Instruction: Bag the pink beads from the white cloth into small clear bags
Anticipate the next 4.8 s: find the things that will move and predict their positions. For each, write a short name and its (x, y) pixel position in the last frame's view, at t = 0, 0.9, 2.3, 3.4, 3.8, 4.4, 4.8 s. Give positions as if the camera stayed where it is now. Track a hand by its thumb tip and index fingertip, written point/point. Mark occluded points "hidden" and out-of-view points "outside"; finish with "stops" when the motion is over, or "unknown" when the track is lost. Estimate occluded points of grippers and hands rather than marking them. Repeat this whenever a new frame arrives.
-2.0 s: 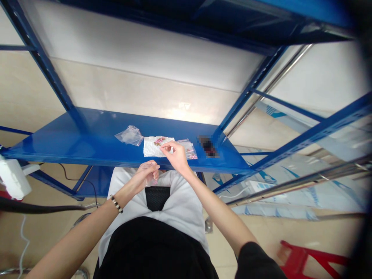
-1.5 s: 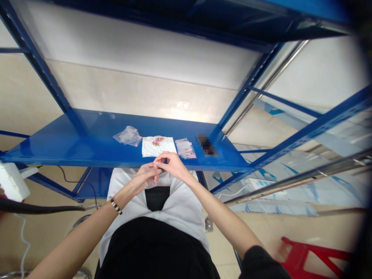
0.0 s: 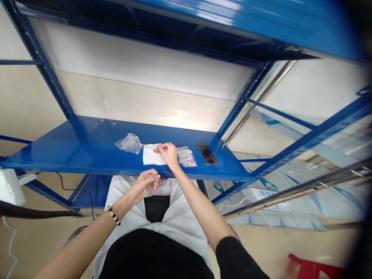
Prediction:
small clear zip bag: (158, 187) (157, 186) (167, 183) (159, 182) (161, 184) (162, 185) (164, 187)
left hand: (160, 175)/(155, 179) (160, 174)/(155, 177) (171, 204)/(177, 194) (160, 172)/(160, 176) (160, 173)/(160, 177) (162, 175)/(162, 179) (166, 179)/(166, 184)
right hand: (160, 146)/(160, 149) (159, 145)/(159, 148) (173, 172)/(171, 177) (167, 176)/(167, 179) (167, 178)/(168, 180) (166, 179)/(165, 182) (166, 180)/(166, 185)

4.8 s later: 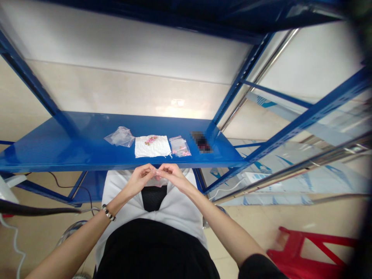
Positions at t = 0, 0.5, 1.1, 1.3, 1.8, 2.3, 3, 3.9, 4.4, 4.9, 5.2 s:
small clear zip bag: (156, 178) (154, 176) (153, 179) (155, 179) (156, 181) (146, 173) (162, 177) (179, 144) stops
small clear zip bag: hidden hidden hidden hidden hidden hidden hidden hidden hidden (114, 146) (147, 182)
left hand: (157, 171)/(158, 175) (153, 166)/(154, 170) (156, 170)/(156, 173) (157, 171)/(157, 175) (157, 172)/(156, 177) (147, 164)/(146, 168) (155, 172)/(154, 178) (156, 172)/(154, 178) (159, 175)/(157, 181) (150, 166)/(154, 176) (151, 170)/(162, 185)
right hand: (158, 172)/(158, 176) (159, 168)/(159, 171) (158, 170)/(157, 174) (157, 172)/(157, 175) (159, 172)/(160, 177) (163, 168)/(160, 165) (167, 165)/(169, 170) (183, 133)/(185, 135) (137, 139)/(133, 139) (128, 146)/(126, 148) (157, 173)/(153, 176)

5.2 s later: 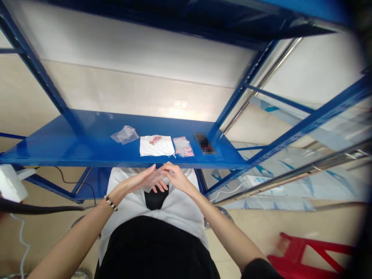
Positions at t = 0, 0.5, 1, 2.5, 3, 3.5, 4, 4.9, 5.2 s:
left hand: (158, 167)/(167, 183) (158, 173)/(164, 170) (158, 171)/(165, 165) (157, 184)/(160, 184) (160, 185)/(161, 186) (156, 179)/(156, 180) (161, 169)/(156, 172) (159, 166)/(154, 169) (158, 165)/(154, 168)
right hand: (162, 172)/(158, 174) (166, 177)/(156, 172) (166, 178)/(157, 172) (157, 193)/(155, 193) (155, 194)/(156, 195) (158, 187)/(153, 187) (169, 171)/(161, 168) (159, 138)/(158, 140) (156, 140)/(156, 142)

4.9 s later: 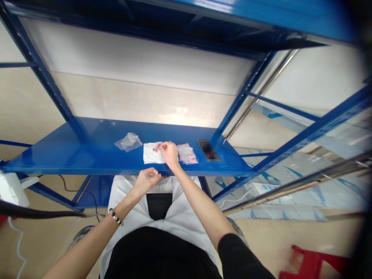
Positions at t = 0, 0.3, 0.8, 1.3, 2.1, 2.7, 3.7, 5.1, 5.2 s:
left hand: (163, 174)/(158, 178) (162, 174)/(157, 177) (160, 172)/(155, 178) (161, 172)/(156, 175) (164, 174)/(158, 178) (161, 173)/(158, 174) (156, 168)/(152, 172) stops
right hand: (162, 146)/(161, 147) (159, 147)/(159, 149) (150, 167)/(150, 168) (163, 145)/(162, 146) (164, 145)/(163, 146) (156, 166)/(154, 165) (163, 146)/(161, 148) stops

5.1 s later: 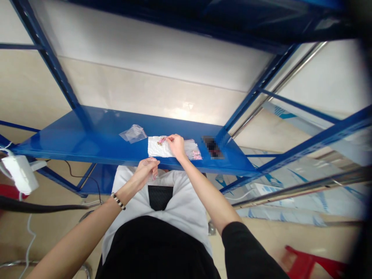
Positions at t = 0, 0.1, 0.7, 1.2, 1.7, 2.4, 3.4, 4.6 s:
left hand: (160, 161)/(157, 163) (161, 162)/(158, 164) (163, 164)/(159, 167) stops
right hand: (168, 138)/(166, 139) (168, 139)/(166, 140) (160, 144)/(159, 144) (165, 144)/(163, 145) (163, 141)/(162, 142) (157, 152)/(157, 153) (161, 143)/(162, 146) (154, 160)/(153, 162)

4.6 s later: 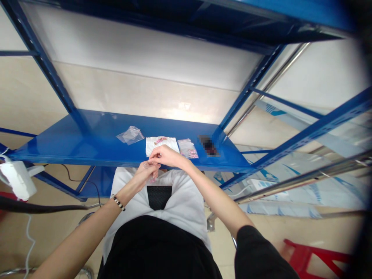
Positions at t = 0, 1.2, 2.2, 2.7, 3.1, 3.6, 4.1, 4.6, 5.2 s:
small clear zip bag: (157, 177) (157, 177) (162, 184) (167, 177) (166, 177) (163, 176) (164, 175) (165, 177) (165, 178)
left hand: (161, 165)/(157, 169) (160, 164)/(157, 167) (172, 188)/(175, 178) (172, 182)/(173, 177) (166, 169)/(165, 172) (163, 166)/(162, 169) (163, 166)/(162, 169) (167, 170)/(167, 173) (166, 169)/(166, 172)
right hand: (151, 159)/(150, 162) (159, 140)/(157, 142) (169, 172)/(170, 175) (176, 166)/(175, 170) (174, 167)/(173, 170) (171, 169)/(168, 173) (171, 168)/(167, 173) (169, 170)/(166, 176) (169, 171)/(169, 176)

